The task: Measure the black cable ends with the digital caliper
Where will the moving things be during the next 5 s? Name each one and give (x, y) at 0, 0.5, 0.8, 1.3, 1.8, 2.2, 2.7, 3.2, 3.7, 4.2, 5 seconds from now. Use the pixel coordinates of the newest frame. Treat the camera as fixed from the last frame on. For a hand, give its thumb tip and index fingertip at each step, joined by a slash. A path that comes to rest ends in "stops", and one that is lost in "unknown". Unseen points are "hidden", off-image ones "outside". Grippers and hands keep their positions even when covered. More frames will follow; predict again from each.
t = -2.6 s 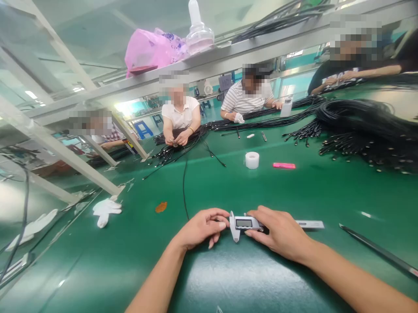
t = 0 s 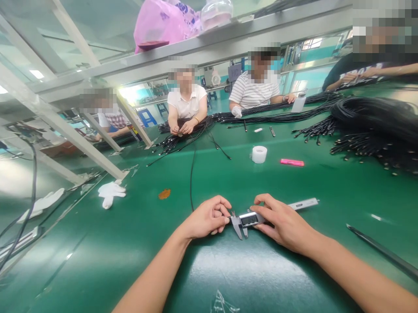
digital caliper: (251, 219) (250, 220) (250, 221) (255, 207) (259, 199) (259, 198) (257, 199) (254, 205) stops
single black cable: (191, 190) (192, 189) (192, 188) (184, 189) (188, 165) (187, 172) (186, 177) (188, 177) stops
left hand: (233, 221)/(230, 210) (234, 222)/(231, 211) (234, 222)/(231, 212) (220, 205)/(222, 202) (198, 188)/(197, 186) (206, 191)/(203, 189) (213, 196)/(214, 194) (228, 207)/(232, 205) stops
right hand: (258, 222)/(251, 213) (256, 223)/(249, 213) (255, 224)/(249, 214) (260, 211)/(256, 206) (264, 203)/(257, 196) (262, 205)/(258, 196) (262, 205)/(256, 196) (260, 210)/(253, 202) (262, 211)/(253, 204) (259, 212)/(252, 204) (258, 213)/(251, 204)

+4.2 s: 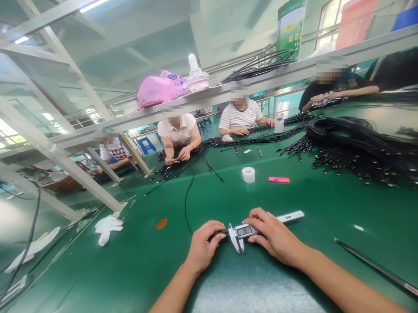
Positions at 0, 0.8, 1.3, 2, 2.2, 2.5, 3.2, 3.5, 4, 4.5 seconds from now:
digital caliper: (246, 230) (246, 231) (247, 232) (246, 232) (246, 232) (245, 232) (246, 230) (247, 231) (252, 216) (251, 215)
single black cable: (185, 205) (186, 205) (183, 208) (183, 208) (183, 208) (185, 205) (186, 205) (187, 207) (200, 210) (199, 208)
left hand: (223, 234)/(227, 231) (224, 234)/(227, 231) (223, 235)/(227, 232) (223, 236)/(226, 233) (223, 236)/(226, 232) (223, 234)/(227, 232) (223, 233)/(227, 230) (223, 233)/(226, 230) (237, 255)/(245, 252) (237, 255)/(244, 252)
right hand: (252, 235)/(244, 227) (251, 236)/(244, 227) (251, 236)/(244, 230) (252, 236)/(243, 229) (251, 236)/(243, 229) (251, 236)/(244, 228) (252, 236)/(244, 225) (252, 236)/(245, 226) (256, 222)/(252, 212) (255, 221)/(251, 212)

